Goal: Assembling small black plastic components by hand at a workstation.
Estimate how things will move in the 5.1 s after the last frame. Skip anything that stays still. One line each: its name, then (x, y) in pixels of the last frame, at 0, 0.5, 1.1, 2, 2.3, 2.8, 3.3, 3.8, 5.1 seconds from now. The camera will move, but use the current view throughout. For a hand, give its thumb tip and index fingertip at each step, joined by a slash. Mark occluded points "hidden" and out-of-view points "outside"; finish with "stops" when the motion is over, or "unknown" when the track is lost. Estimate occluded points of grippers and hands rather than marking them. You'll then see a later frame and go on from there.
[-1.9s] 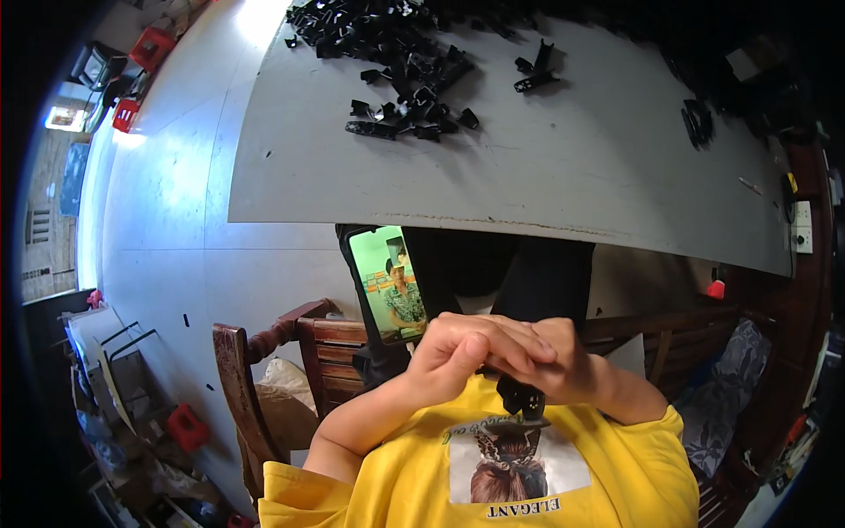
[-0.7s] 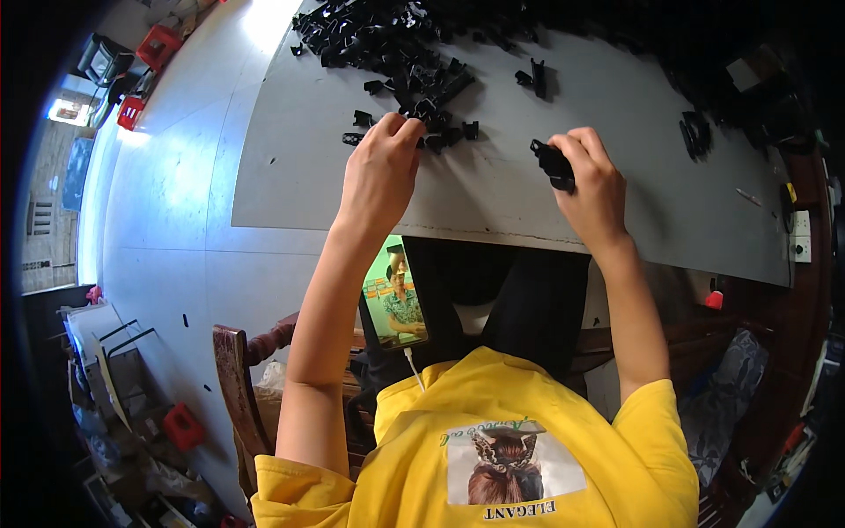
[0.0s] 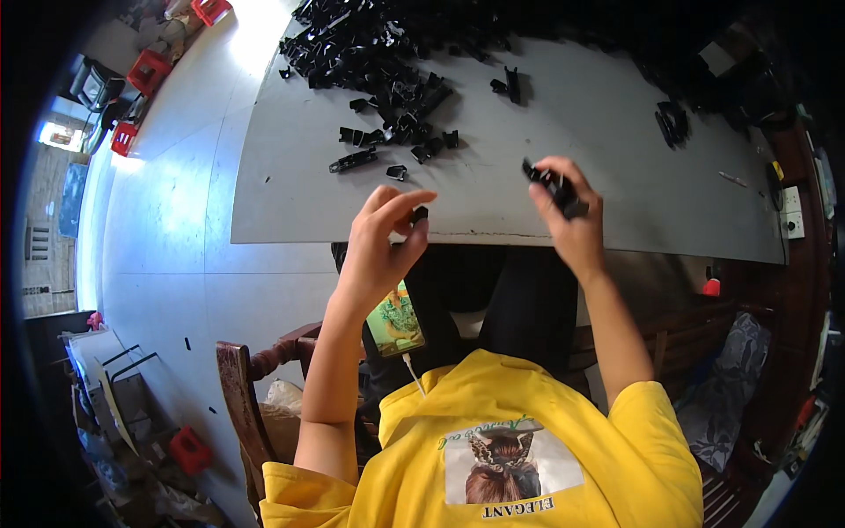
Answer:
bunch of long black plastic parts: (558, 190) (520, 305) (517, 316) (468, 404) (469, 316) hidden hidden hidden hidden
long black plastic part: (512, 86) (512, 86) (512, 86) (512, 86) (512, 86) (515, 81) (506, 181) (496, 235) hidden
small black plastic clip: (419, 214) (449, 268) (452, 280) hidden hidden hidden hidden hidden hidden
small black plastic clip: hidden hidden hidden hidden hidden hidden (447, 207) (470, 241) hidden
left hand: (420, 221)/(426, 199) (441, 286)/(437, 274) (446, 292)/(442, 284) (447, 351)/(487, 372) (435, 295)/(440, 283) (393, 267)/(405, 251) (443, 220)/(447, 196) (466, 252)/(467, 233) (403, 343)/(497, 309)
right hand: (532, 187)/(540, 169) (499, 297)/(502, 256) (504, 305)/(505, 266) (465, 379)/(458, 372) (472, 331)/(463, 290) (532, 95)/(498, 69) (502, 205)/(487, 180) (473, 245)/(487, 224) (461, 371)/(461, 345)

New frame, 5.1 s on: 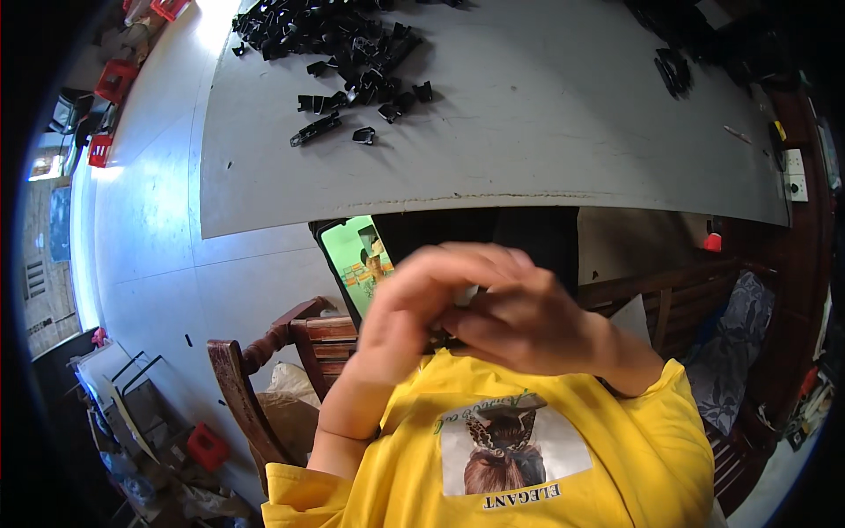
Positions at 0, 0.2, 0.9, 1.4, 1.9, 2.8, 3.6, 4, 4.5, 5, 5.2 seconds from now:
cluster of long black plastic parts: (673, 73) (673, 73) (661, 60) (512, 79) stops
long perforated black plastic parts: hidden hidden hidden hidden (469, 149) (490, 132) (487, 134) (481, 150) (466, 260) (474, 268) (478, 281)
small black plastic clip: (364, 136) (364, 136) (364, 136) (366, 141) (367, 136) (377, 127) (381, 138) (383, 192) (410, 243) (423, 252) (431, 270)
left hand: (375, 348)/(491, 289) (443, 351)/(514, 359) (355, 151)/(363, 127) (364, 148)/(370, 130) (353, 139)/(362, 126) (324, 285)/(342, 273) (381, 150)/(375, 132) (381, 210)/(373, 198) (408, 263)/(382, 238) (419, 273)/(400, 249) (427, 288)/(412, 264)
right hand: (457, 353)/(454, 324) (458, 367)/(453, 352) (651, 49)/(656, 37) (498, 106)/(482, 67) (504, 141)/(452, 115) (494, 128)/(489, 107) (492, 131)/(489, 106) (487, 145)/(477, 122) (456, 251)/(440, 225) (469, 262)/(454, 234) (468, 281)/(454, 250)

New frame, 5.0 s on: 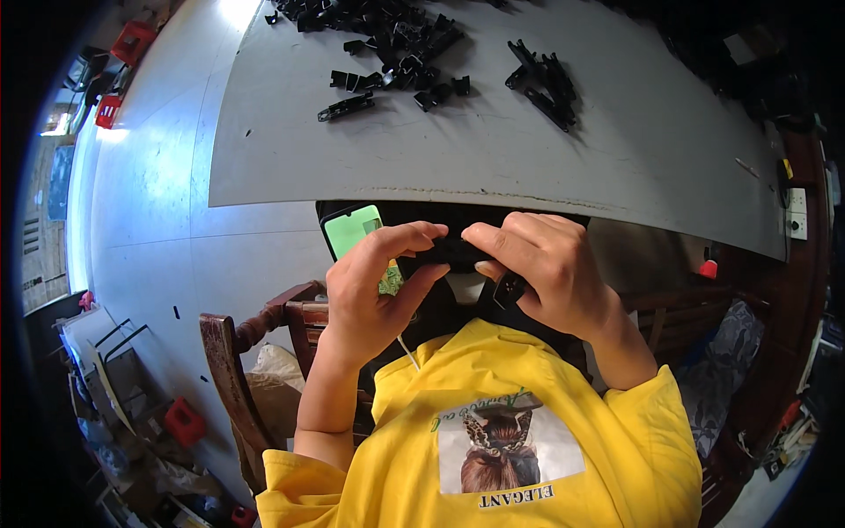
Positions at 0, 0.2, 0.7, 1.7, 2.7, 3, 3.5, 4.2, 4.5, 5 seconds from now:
long perforated black plastic parts: (491, 267) (494, 280) (462, 369) (529, 193) (545, 217) (545, 233) (513, 322) (535, 137) (548, 203) (538, 254)
long black plastic part: (346, 107) (346, 107) (346, 107) hidden (436, 210) (446, 221) hidden hidden hidden hidden
small black plastic clip: (440, 246) (447, 264) hidden hidden hidden hidden hidden hidden hidden hidden
small black plastic clip: hidden hidden hidden hidden (456, 90) (456, 90) (456, 90) (444, 101) (463, 161) (485, 218)
left hand: (435, 267)/(422, 240) (442, 282)/(433, 256) (446, 288)/(485, 288) (392, 118)/(411, 96) (472, 196)/(474, 186) (478, 212)/(477, 203) (455, 242)/(517, 275) (443, 105)/(436, 102) (454, 173)/(447, 159) (468, 233)/(464, 223)
right hand: (486, 260)/(476, 231) (484, 279)/(475, 246) (448, 340)/(438, 326) (524, 189)/(526, 163) (537, 213)/(537, 178) (536, 232)/(532, 193) (476, 303)/(472, 288) (559, 150)/(556, 123) (533, 209)/(552, 184) (543, 248)/(526, 207)

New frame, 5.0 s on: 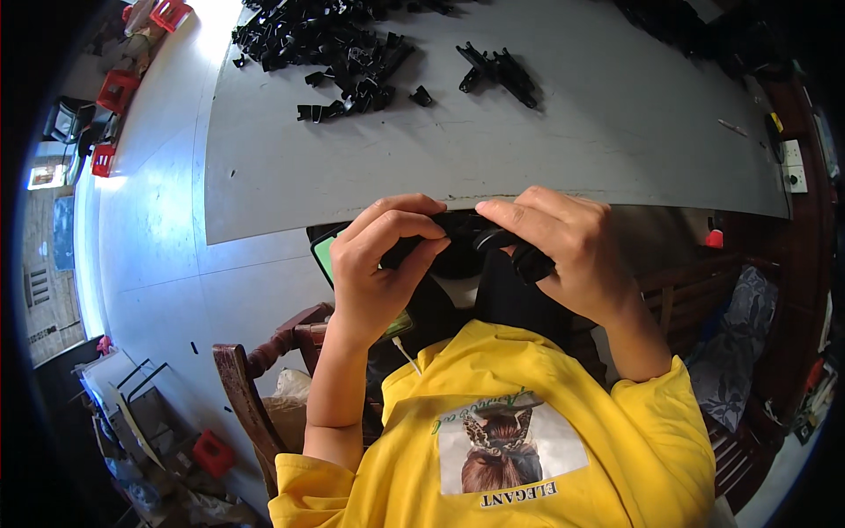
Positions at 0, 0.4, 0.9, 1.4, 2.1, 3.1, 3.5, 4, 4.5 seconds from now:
long perforated black plastic parts: (512, 251) (520, 282) (509, 323) (487, 227) hidden hidden hidden hidden hidden
pair of long black plastic parts: hidden hidden hidden hidden (495, 156) (505, 320) (487, 397) hidden hidden
long black plastic part: hidden hidden hidden hidden (475, 72) (475, 72) (475, 72) (475, 72) (500, 63)
small black plastic clip: (444, 224) (451, 266) hidden hidden hidden hidden hidden hidden hidden
small black plastic clip: (421, 96) (421, 96) (421, 96) (421, 96) (412, 144) (459, 303) hidden hidden hidden
left hand: (440, 240)/(433, 231) (445, 274)/(441, 272) (454, 315)/(468, 277) (465, 192)/(485, 187) (423, 145)/(405, 145) (456, 320)/(453, 319) (469, 348)/(514, 353) (354, 171)/(348, 147) (332, 139)/(325, 132)
right hand: (518, 245)/(491, 206) (504, 283)/(487, 244) (503, 320)/(481, 284) (511, 246)/(491, 226) (508, 135)/(498, 132) (501, 311)/(484, 283) (485, 365)/(494, 369) (485, 281)/(459, 235) (496, 90)/(480, 73)

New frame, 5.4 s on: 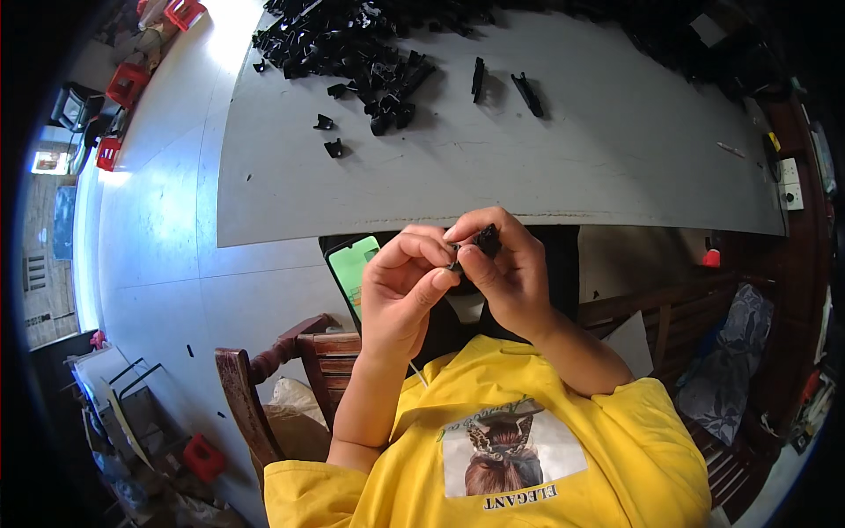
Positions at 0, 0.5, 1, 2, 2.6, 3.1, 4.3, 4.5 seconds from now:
long black plastic part: (481, 243) (475, 283) hidden hidden hidden hidden hidden hidden
long black plastic part: (528, 94) (528, 94) (528, 94) (534, 159) (459, 354) (435, 362) (454, 355) (438, 389)
small black plastic clip: (453, 260) (443, 284) hidden hidden hidden hidden hidden hidden
small black plastic clip: (334, 148) (334, 148) (334, 148) (334, 176) (409, 372) (409, 362) (428, 353) hidden
left hand: (444, 277)/(437, 259) (448, 299)/(431, 291) (405, 326)/(490, 314) (342, 177)/(337, 171) (424, 380)/(421, 370) (427, 375)/(415, 370) (438, 366)/(431, 356) (394, 351)/(453, 348)
right hand: (455, 257)/(453, 239) (490, 306)/(484, 266) (457, 347)/(459, 335) (549, 161)/(532, 142) (472, 357)/(462, 342) (457, 371)/(447, 351) (463, 367)/(451, 343) (464, 391)/(445, 374)

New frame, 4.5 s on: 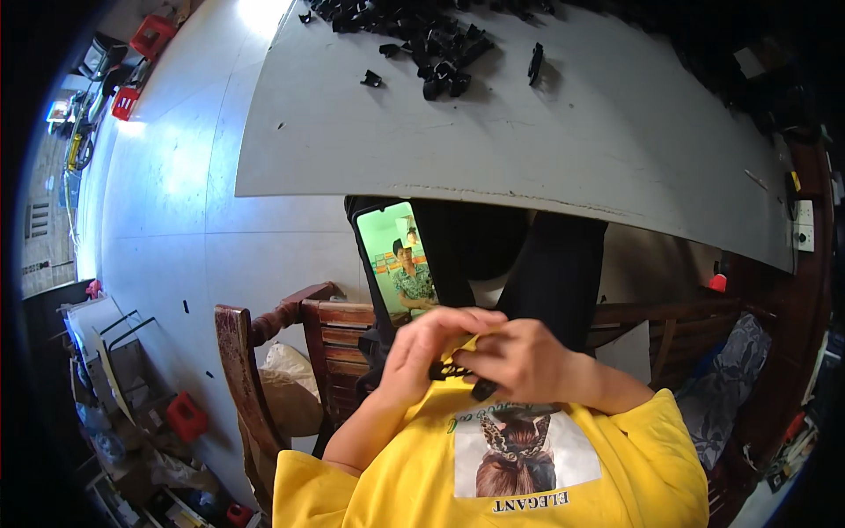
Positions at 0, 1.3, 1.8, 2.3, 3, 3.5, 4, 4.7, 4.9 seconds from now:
long black plastic part: (536, 63) (543, 81) (551, 83) (557, 76) (568, 78) (567, 80) (561, 79) (569, 79) (569, 77)
small black plastic clip: (372, 79) (363, 96) (365, 109) (356, 101) (355, 107) (356, 109) (354, 107) (358, 107) hidden
left hand: (422, 326)/(479, 330) (369, 95)/(362, 97) (377, 103)/(364, 108) (365, 97)/(356, 99) (363, 103)/(354, 105) (365, 106)/(356, 105) (362, 107)/(353, 106) (368, 104)/(358, 105) (338, 88)/(320, 78)
right hand: (478, 377)/(462, 357) (551, 85)/(546, 69) (556, 89)/(561, 77) (554, 81)/(558, 61) (556, 79)/(567, 66) stops

